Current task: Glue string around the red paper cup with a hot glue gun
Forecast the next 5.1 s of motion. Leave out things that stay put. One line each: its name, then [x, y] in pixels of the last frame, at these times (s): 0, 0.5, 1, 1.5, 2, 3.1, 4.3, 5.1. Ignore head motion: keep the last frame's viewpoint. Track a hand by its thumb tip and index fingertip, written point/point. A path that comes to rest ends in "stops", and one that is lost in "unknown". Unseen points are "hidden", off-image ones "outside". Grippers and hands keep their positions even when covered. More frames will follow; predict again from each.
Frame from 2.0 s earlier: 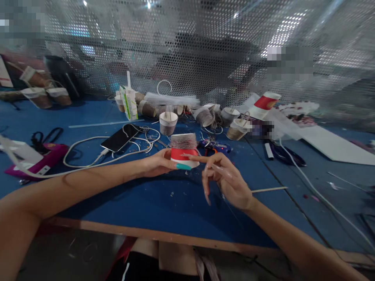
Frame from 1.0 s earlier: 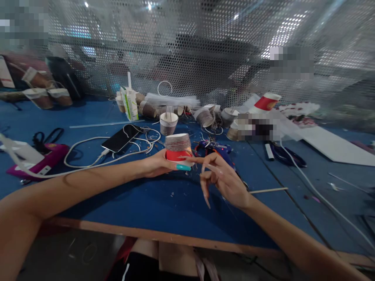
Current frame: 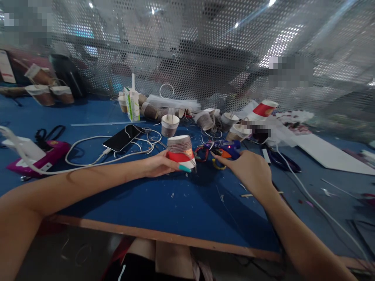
left hand: [184, 168]/[189, 155] [183, 162]/[188, 153] [183, 162]/[189, 152] [182, 162]/[187, 152] [177, 163]/[186, 152] [176, 156]/[188, 157] [169, 154]/[190, 152] [174, 164]/[189, 164]
right hand: [215, 153]/[232, 161] [214, 157]/[224, 156] [216, 159]/[227, 160] [217, 159]/[227, 159] [219, 158]/[232, 159] [192, 173]/[196, 156] [253, 147]/[253, 144] [227, 149]/[222, 155]

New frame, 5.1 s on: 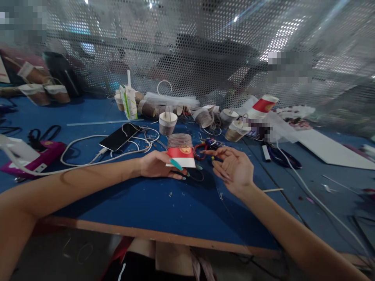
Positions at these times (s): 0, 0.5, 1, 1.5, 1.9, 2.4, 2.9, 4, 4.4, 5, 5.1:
blue hot glue gun: [220, 151] [220, 151] [220, 151] [220, 151] [220, 151] [220, 151] [220, 151] [220, 151] [220, 151] [238, 141] [240, 143]
left hand: [172, 162]/[187, 162] [180, 169]/[190, 158] [182, 173]/[190, 158] [180, 173]/[190, 160] [180, 173]/[191, 158] [178, 176]/[192, 159] [173, 173]/[190, 162] [182, 168]/[188, 153] [182, 172]/[186, 150] [181, 161]/[184, 144] [182, 162]/[185, 143]
right hand: [226, 146]/[221, 152] [213, 167]/[207, 166] [212, 174]/[204, 172] [224, 157]/[221, 165] [221, 157]/[217, 164] [213, 174]/[209, 177] [212, 169]/[212, 175] [204, 168]/[203, 171] [212, 149]/[232, 147] [224, 146]/[248, 137] [224, 146]/[255, 139]

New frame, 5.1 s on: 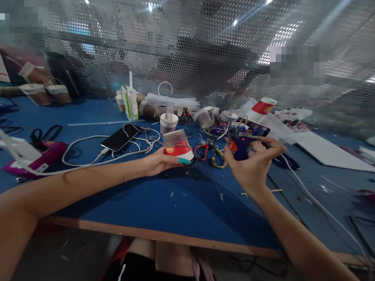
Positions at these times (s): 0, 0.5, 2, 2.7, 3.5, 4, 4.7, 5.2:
blue hot glue gun: [241, 144] [224, 145] [229, 144] [220, 152] stops
left hand: [183, 162]/[186, 144] [184, 162]/[187, 148] [181, 162]/[183, 149] [179, 159]/[186, 151] [182, 166]/[189, 156] [185, 170]/[190, 155] [187, 169]/[190, 154] [183, 163]/[188, 152]
right hand: [225, 147]/[254, 141] [214, 155]/[239, 149] [219, 153]/[240, 147] unknown

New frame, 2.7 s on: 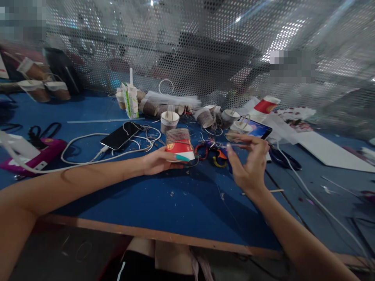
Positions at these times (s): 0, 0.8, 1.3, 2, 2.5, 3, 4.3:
left hand: [180, 158]/[187, 150] [183, 165]/[190, 155] [186, 169]/[191, 154] [188, 168]/[191, 153] [184, 162]/[189, 151] [185, 164]/[188, 152] [179, 161]/[186, 147]

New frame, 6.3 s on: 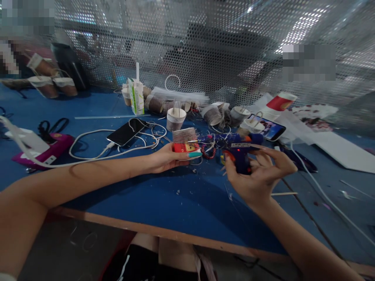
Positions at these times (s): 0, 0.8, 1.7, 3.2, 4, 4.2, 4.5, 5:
red paper cup wrapped with string: [186, 144] [185, 143] [187, 144] [193, 151] [192, 151] [191, 151] stops
left hand: [194, 157]/[194, 147] [190, 156]/[191, 146] [189, 156]/[191, 146] [196, 167]/[201, 153] [196, 168]/[200, 153] [194, 166]/[199, 154] [193, 168]/[199, 154] [194, 169]/[200, 154]
right hand: [225, 154]/[260, 145] [229, 155]/[256, 147] [223, 148]/[244, 139] [235, 160]/[229, 160] [236, 158]/[231, 162] [249, 150]/[241, 159] [221, 172]/[213, 172] [219, 182]/[207, 175]

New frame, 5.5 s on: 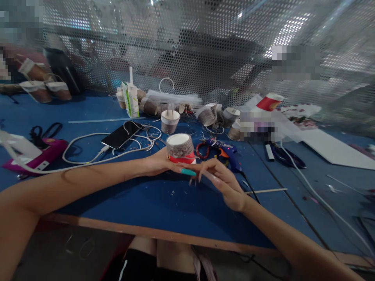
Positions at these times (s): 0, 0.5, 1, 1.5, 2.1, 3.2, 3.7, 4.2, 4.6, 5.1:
red paper cup wrapped with string: [181, 151] [184, 148] [182, 144] [181, 145] [181, 144] [180, 144] [180, 145] [182, 144] [185, 148] [185, 149]
blue hot glue gun: [227, 153] [227, 153] [236, 140] [232, 142] [231, 143] [236, 143] [233, 142] [221, 149] stops
left hand: [187, 172]/[191, 155] [185, 156]/[190, 151] [184, 151]/[187, 148] [183, 151]/[188, 148] [183, 151]/[188, 146] [183, 152]/[186, 146] [181, 153]/[186, 147] [181, 149]/[188, 150] [182, 155]/[192, 151] [182, 156]/[192, 152]
right hand: [212, 173]/[204, 174] [214, 148]/[237, 147] [222, 146]/[248, 135] [221, 151]/[250, 140] [224, 151]/[252, 134] [229, 152]/[249, 131] [227, 152]/[244, 132] [223, 155]/[233, 145] [220, 160]/[217, 162] [231, 151]/[226, 158]

